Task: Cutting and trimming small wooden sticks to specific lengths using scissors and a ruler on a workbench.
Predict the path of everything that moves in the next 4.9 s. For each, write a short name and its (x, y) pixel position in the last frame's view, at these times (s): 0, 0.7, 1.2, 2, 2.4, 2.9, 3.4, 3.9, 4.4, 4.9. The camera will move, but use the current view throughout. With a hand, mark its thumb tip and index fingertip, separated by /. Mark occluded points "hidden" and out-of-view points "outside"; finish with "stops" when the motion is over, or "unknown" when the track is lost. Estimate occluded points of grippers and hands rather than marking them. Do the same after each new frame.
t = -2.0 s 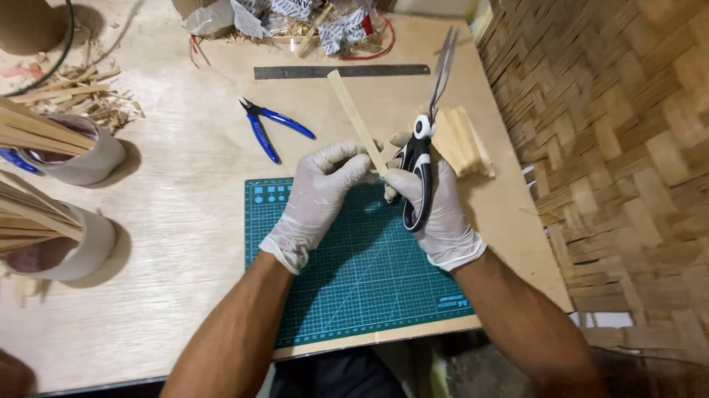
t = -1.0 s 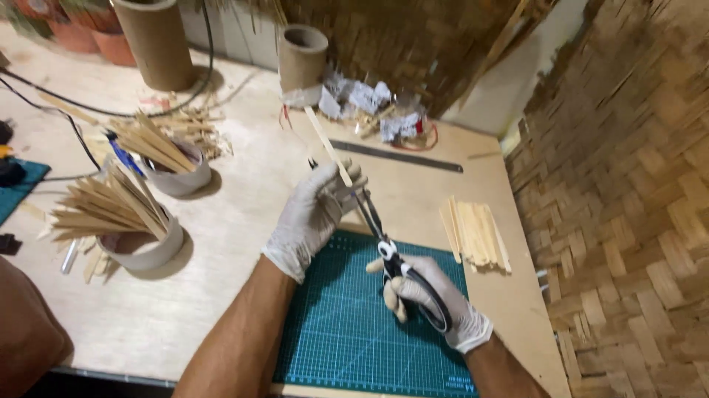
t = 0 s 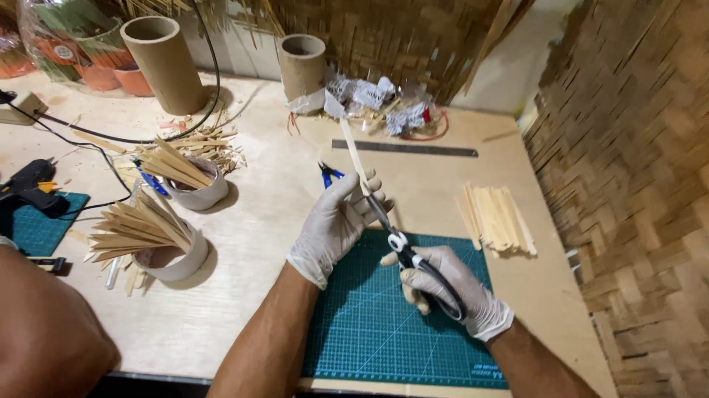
flat wooden stick: (354, 155) (347, 159) (378, 165) (383, 161) (375, 164) (380, 166) (382, 167) (383, 168) (382, 171) (388, 171)
left hand: (355, 175)/(372, 175) (373, 188)/(360, 198) (400, 200)/(383, 216) (401, 198)/(398, 205) (397, 198)/(388, 216) (395, 197)/(387, 219) (397, 203)/(385, 221) (398, 210)/(383, 222) (398, 207)/(385, 224) (412, 211)/(401, 231)
right hand: (402, 274)/(383, 266) (391, 282)/(381, 274) (396, 282)/(398, 277) (401, 276)/(409, 277) (398, 278)/(408, 278) (396, 280)/(408, 281) (396, 284)/(406, 283) (391, 287)/(398, 283) (396, 273)/(404, 278) (395, 278)/(408, 281)

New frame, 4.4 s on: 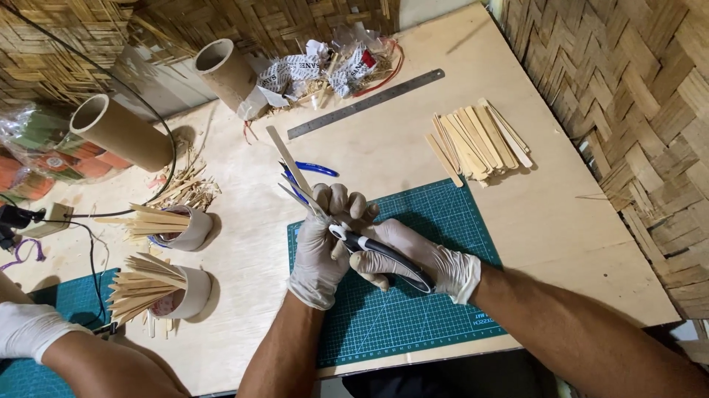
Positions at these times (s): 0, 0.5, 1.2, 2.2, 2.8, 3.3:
black and white scissors: (341, 232) (341, 234) (340, 238) (395, 159) (402, 156) (392, 165)
flat wooden stick: (291, 166) (291, 166) (282, 165) (329, 185) (320, 196) (326, 198)
left hand: (321, 194)/(322, 213) (331, 195)/(335, 217) (314, 196)/(321, 215) (372, 195)/(379, 192) (354, 187)/(354, 177) (363, 189)/(359, 174)
right hand: (337, 263)/(355, 261) (337, 269)/(359, 263) (346, 282)/(344, 269) (369, 200)/(369, 184) (364, 195)/(376, 163) (370, 200)/(375, 167)

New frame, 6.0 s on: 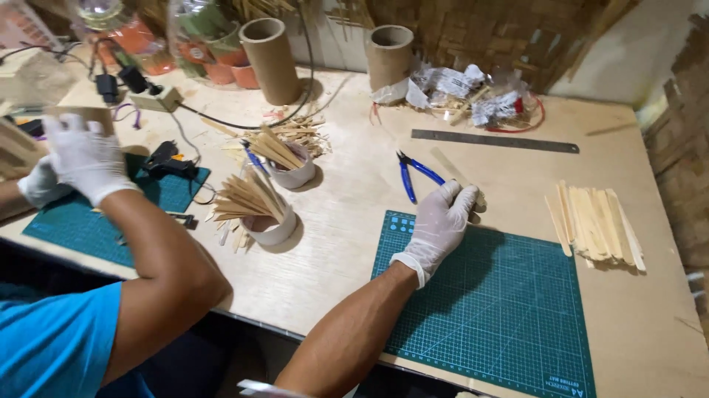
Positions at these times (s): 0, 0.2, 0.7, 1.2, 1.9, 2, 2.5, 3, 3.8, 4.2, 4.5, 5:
black and white scissors: (290, 392) (411, 365) (514, 202) (500, 218) stops
flat wooden stick: (454, 175) (447, 171) (438, 161) (442, 157) (448, 158) (448, 158) (451, 161) (450, 160) (453, 165) (452, 165) (452, 164) (456, 158)
left hand: (482, 188)/(484, 205) (470, 187)/(473, 200) (464, 176)/(465, 184) (470, 176)/(470, 187) (479, 181)/(481, 192) (480, 182)/(482, 193) (482, 182)/(485, 193) (490, 184)/(488, 198) (494, 186)/(489, 203) (496, 186)/(493, 204) (495, 185)/(493, 201) (489, 185)/(490, 197)
right hand: (500, 363)/(522, 317) (499, 302)/(525, 260) (495, 234)/(503, 210) (488, 247)/(488, 229) (485, 247)/(481, 229) (484, 246)/(481, 229) (477, 246)/(486, 225) (474, 248)/(490, 223) (475, 249)/(491, 227) (475, 248)/(491, 225) (477, 248)/(492, 225) (475, 241)/(492, 220)

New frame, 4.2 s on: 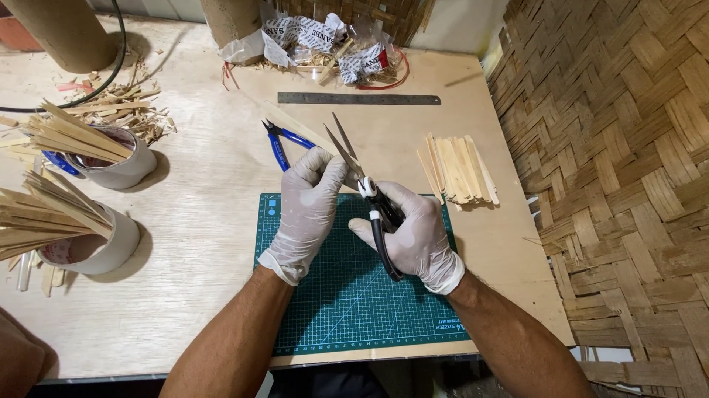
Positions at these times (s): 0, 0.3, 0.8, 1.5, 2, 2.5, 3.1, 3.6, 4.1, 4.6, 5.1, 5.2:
flat wooden stick: (306, 133) (307, 131) (312, 124) (293, 111) (324, 110) (329, 111) (336, 106) (342, 110) (346, 110) (346, 107) (351, 98) (352, 97)
left hand: (357, 150)/(358, 170) (357, 149)/(358, 168) (353, 149)/(356, 163) (327, 142)/(331, 152) (344, 152)/(347, 158) (352, 154)/(348, 165) (355, 162)/(355, 158) (349, 159)/(351, 160) (348, 158)/(350, 158) (348, 160)/(350, 158) (354, 160)/(351, 152) (352, 157)/(348, 148)
right hand: (350, 221)/(362, 193) (352, 220)/(363, 193) (349, 213)/(362, 187) (356, 213)/(354, 186) (367, 218)/(357, 201) (369, 217)/(358, 202) (368, 212)/(359, 199) (364, 214)/(355, 204) (362, 218)/(359, 210) (360, 221)/(360, 213) (366, 219)/(361, 205) (367, 218)/(362, 203)

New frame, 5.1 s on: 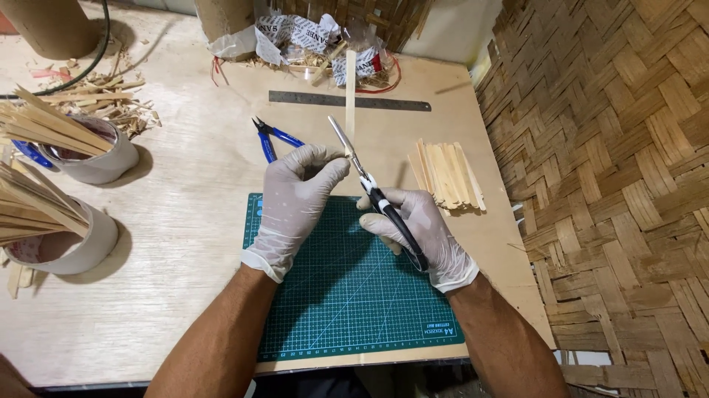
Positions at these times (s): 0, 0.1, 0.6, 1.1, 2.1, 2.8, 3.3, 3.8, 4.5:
black and white scissors: (369, 185) (371, 184) (386, 176) (375, 190) (370, 200) (362, 210) (418, 165) (416, 170) (413, 171)
flat wooden stick: (350, 102) (351, 101) (370, 86) (350, 95) (334, 111) (241, 98) (318, 166) (329, 175) (340, 183)
left hand: (351, 164)/(348, 156) (349, 161)/(345, 152) (319, 143)/(334, 148) (324, 144)/(337, 152) (346, 158)/(355, 167) (287, 121)/(291, 115) (371, 171)/(359, 164) (378, 177)/(367, 169) (379, 185)/(375, 180)
right hand: (361, 224)/(357, 209) (363, 222)/(357, 208) (387, 205)/(370, 206) (378, 220)/(379, 232) (364, 226)/(379, 242) (365, 253)/(344, 235) (376, 190)/(398, 151) (375, 193)/(398, 153) (377, 192)/(409, 155)

